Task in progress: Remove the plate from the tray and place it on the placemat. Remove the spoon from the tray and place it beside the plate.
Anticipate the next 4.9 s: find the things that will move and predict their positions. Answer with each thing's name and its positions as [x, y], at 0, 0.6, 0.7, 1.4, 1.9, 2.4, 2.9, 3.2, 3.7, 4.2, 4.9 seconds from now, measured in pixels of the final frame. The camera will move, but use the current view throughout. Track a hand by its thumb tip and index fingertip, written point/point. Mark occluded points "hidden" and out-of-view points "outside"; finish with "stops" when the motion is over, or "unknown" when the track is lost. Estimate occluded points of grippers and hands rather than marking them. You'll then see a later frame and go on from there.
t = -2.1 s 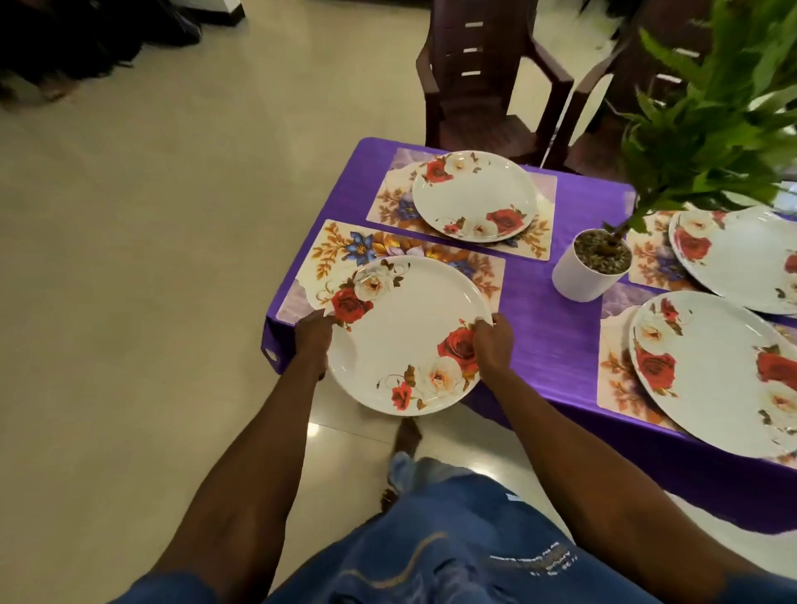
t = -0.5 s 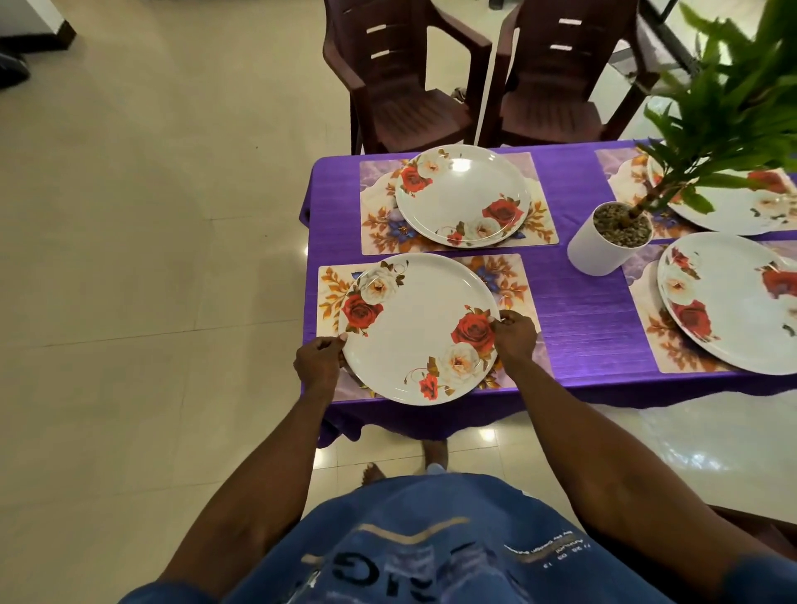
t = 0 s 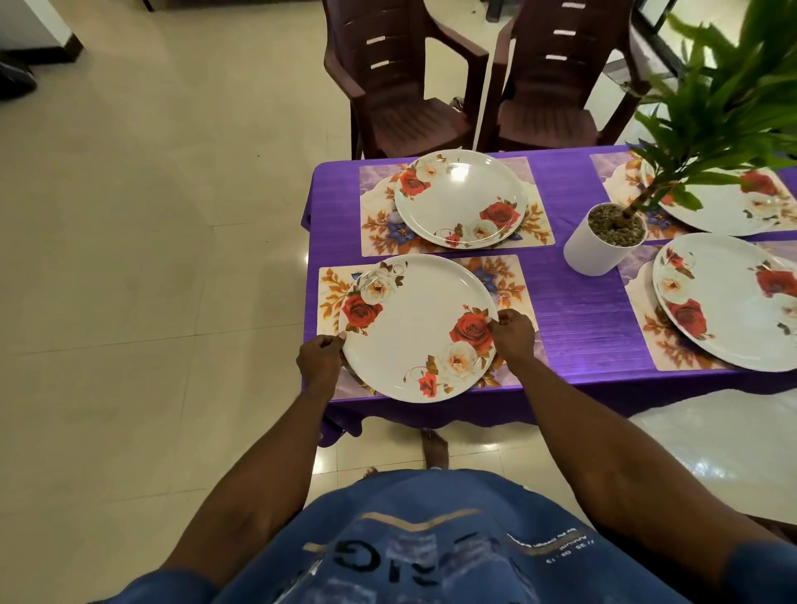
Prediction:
left hand: [343, 333]/[342, 344] [383, 335]/[378, 340] [414, 344]/[407, 349] [696, 437]/[682, 438] outside outside outside outside outside outside outside
right hand: [489, 316]/[492, 322] [495, 348]/[499, 335] [497, 365]/[497, 352] [712, 455]/[706, 450] outside outside outside outside outside outside outside

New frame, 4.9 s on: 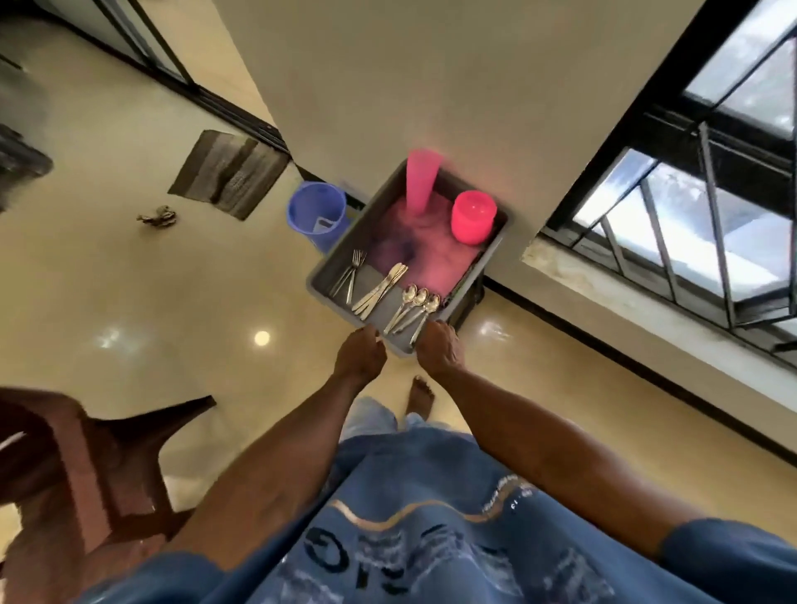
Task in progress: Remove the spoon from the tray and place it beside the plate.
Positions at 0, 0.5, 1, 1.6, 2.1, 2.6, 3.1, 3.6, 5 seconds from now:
metal spoon: [400, 308] [400, 308] [417, 308] [424, 301] [429, 315] [382, 424] outside outside outside
metal spoon: [410, 311] [410, 311] [421, 310] [424, 300] [428, 314] [380, 424] outside outside outside
metal spoon: [418, 315] [418, 315] [425, 310] [425, 300] [428, 313] [379, 423] outside outside outside
metal spoon: [423, 318] [423, 318] [427, 309] [426, 298] [426, 311] [375, 423] outside outside outside
left hand: [376, 342]/[375, 340] [408, 307]/[397, 312] [432, 319]/[413, 318] [419, 309]/[426, 310] [421, 313]/[422, 325] [370, 417]/[362, 430] outside outside outside
right hand: [424, 343]/[422, 339] [437, 313]/[436, 315] [442, 315]/[442, 318] [460, 324]/[455, 321] [429, 354]/[427, 342] [357, 464]/[365, 447] outside outside outside

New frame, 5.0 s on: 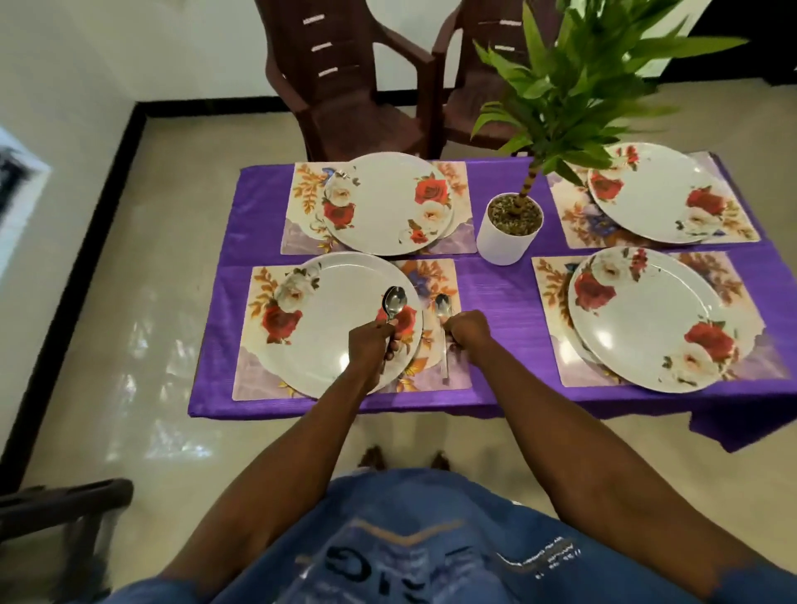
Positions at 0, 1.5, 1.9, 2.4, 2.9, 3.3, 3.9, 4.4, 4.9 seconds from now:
metal spoon: [445, 331] [432, 320] stops
metal spoon: [391, 324] [376, 320] [376, 321] [379, 324] [458, 330] [557, 355] [770, 355] [753, 323] [722, 317]
metal spoon: [391, 324] [376, 320] [376, 321] [379, 324] [458, 330] [557, 355] [731, 350] [728, 295] [719, 291]
metal spoon: [391, 324] [376, 320] [376, 321] [379, 324] [458, 330] [556, 354] [731, 350] [728, 295] [719, 291]
left hand: [401, 324]/[402, 335] [380, 325]/[383, 335] [378, 328]/[385, 338] [377, 326]/[385, 339] [455, 341]/[464, 338] [557, 360]/[568, 364] [738, 358]/[735, 359] [733, 298]/[735, 302] [725, 290]/[725, 293]
right hand: [444, 331]/[447, 332] [436, 309]/[440, 308] [430, 314]/[439, 310] [440, 309]/[438, 316] [490, 331]/[485, 331] [580, 349]/[572, 352] [776, 352]/[778, 356] [760, 328]/[772, 324] [734, 315]/[736, 316]

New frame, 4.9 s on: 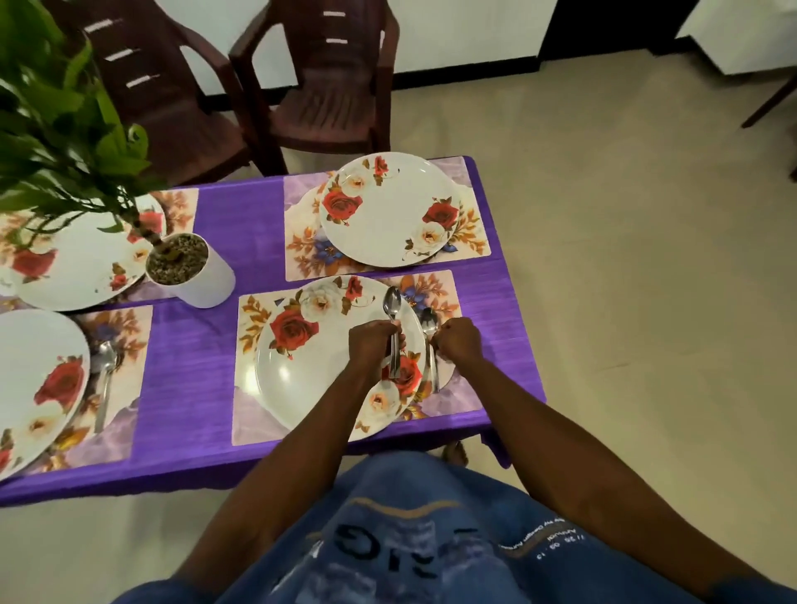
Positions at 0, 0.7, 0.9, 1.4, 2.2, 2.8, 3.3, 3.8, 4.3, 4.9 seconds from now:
metal spoon: [394, 326] [399, 339] [419, 335] [515, 317] [666, 238] [579, 107] [468, 63] [386, 58] [298, 108] [275, 170]
metal spoon: [394, 326] [401, 340] [421, 336] [519, 318] [669, 238] [562, 111] [456, 77] [386, 73] [297, 143] [309, 183]
left hand: [397, 325]/[402, 328] [404, 338]/[409, 341] [427, 341]/[432, 338] [522, 318]/[531, 319] [675, 235]/[669, 237] [566, 112]/[568, 106] [460, 70]/[457, 70] [380, 71]/[379, 67] [285, 145]/[286, 136] [309, 190]/[302, 175]
right hand: [438, 343]/[439, 345] [456, 340]/[452, 344] [473, 340]/[464, 339] [539, 320]/[535, 318] [676, 228]/[672, 232] [582, 93]/[577, 98] [461, 53]/[465, 55] [379, 53]/[381, 56] [291, 108]/[294, 110] [275, 180]/[272, 166]

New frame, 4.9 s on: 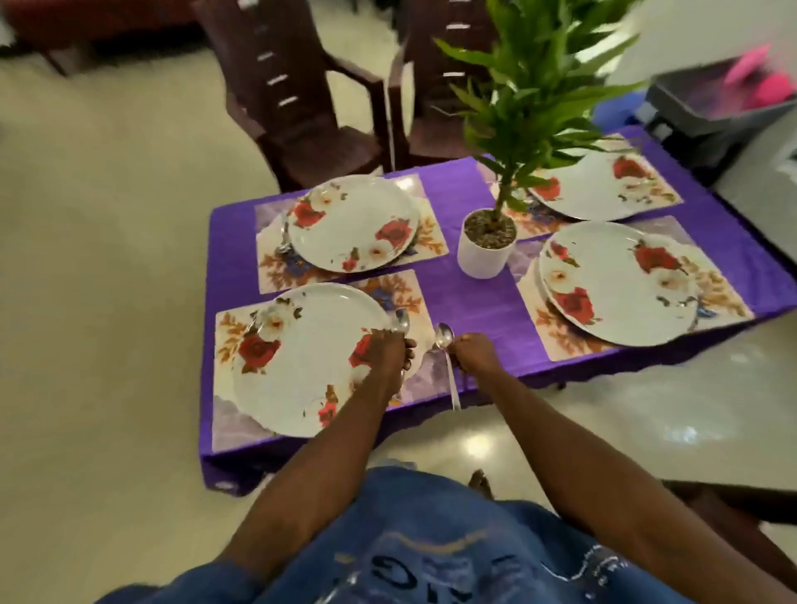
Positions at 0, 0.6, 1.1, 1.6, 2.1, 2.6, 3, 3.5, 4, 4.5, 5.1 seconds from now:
metal spoon: [448, 361] [409, 341] [406, 335] [405, 334] [405, 334] [405, 334] [405, 334] [405, 334] [405, 334] [405, 334] hidden
metal spoon: [400, 339] [356, 339] [350, 336] [373, 314] [502, 313] [654, 292] [692, 259] stops
left hand: [399, 335]/[409, 345] [353, 317]/[360, 338] [350, 319]/[353, 333] [369, 308]/[376, 309] [499, 290]/[500, 308] [641, 283]/[658, 283] [679, 249]/[686, 258] [661, 245]/[668, 252] [653, 255]/[661, 260] [651, 245]/[653, 256] [750, 207]/[750, 219]
right hand: [446, 350]/[451, 358] [416, 333]/[414, 332] [406, 321]/[408, 318] [436, 310]/[436, 312] [526, 304]/[521, 309] [663, 293]/[653, 300] [696, 270]/[689, 272] [694, 270]/[695, 270] [690, 264]/[689, 269] [704, 259]/[697, 262] [782, 222]/[767, 227]

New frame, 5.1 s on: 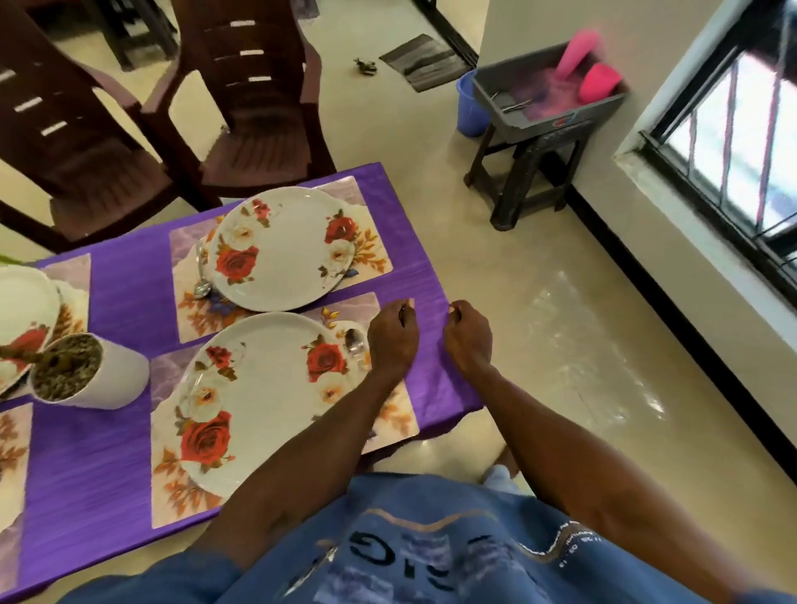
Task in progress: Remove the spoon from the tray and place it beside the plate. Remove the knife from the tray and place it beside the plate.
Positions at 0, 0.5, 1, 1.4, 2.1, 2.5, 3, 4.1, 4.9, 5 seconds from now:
bunch of table knives: [517, 106] [517, 106] [517, 106] [517, 106] [517, 106] [517, 106] [519, 102] [524, 91] [545, 55] [536, 60]
left hand: [404, 304]/[411, 317] [571, 311]/[567, 319] [576, 240]/[571, 245] [526, 149]/[525, 156] [508, 62]/[507, 68] [520, 65]/[518, 73] [517, 102]/[509, 101] [526, 95]/[527, 92] [545, 54]/[548, 57] [535, 57]/[539, 63]
right hand: [458, 313]/[452, 314] [616, 325]/[603, 326] [621, 252]/[615, 256] [566, 144]/[560, 148] [552, 55]/[548, 60] [555, 61]/[548, 65] [541, 92]/[535, 92] [556, 82]/[552, 83] [561, 55]/[559, 53] [550, 57]/[549, 56]

